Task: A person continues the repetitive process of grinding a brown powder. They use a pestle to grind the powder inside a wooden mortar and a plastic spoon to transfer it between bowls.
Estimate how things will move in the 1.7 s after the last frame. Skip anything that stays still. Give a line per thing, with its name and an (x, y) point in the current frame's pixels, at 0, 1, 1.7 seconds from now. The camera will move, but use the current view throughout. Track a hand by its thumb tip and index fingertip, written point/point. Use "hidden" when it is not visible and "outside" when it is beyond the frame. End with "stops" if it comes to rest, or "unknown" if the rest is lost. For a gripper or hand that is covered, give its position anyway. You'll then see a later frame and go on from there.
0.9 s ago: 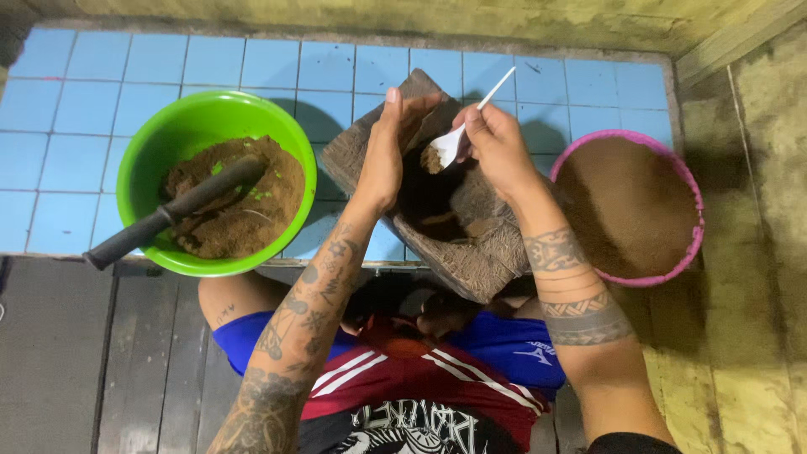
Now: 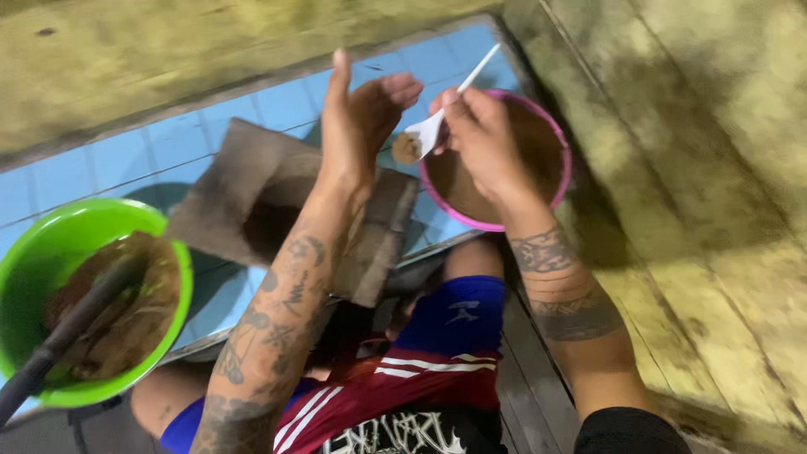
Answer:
white plastic spoon: (444, 113) (547, 132) (506, 98)
left hand: (337, 57)/(413, 79) (502, 75)/(500, 85) (359, 78)/(397, 71)
right hand: (446, 94)/(433, 112) (548, 131)/(532, 129) (515, 89)/(505, 89)

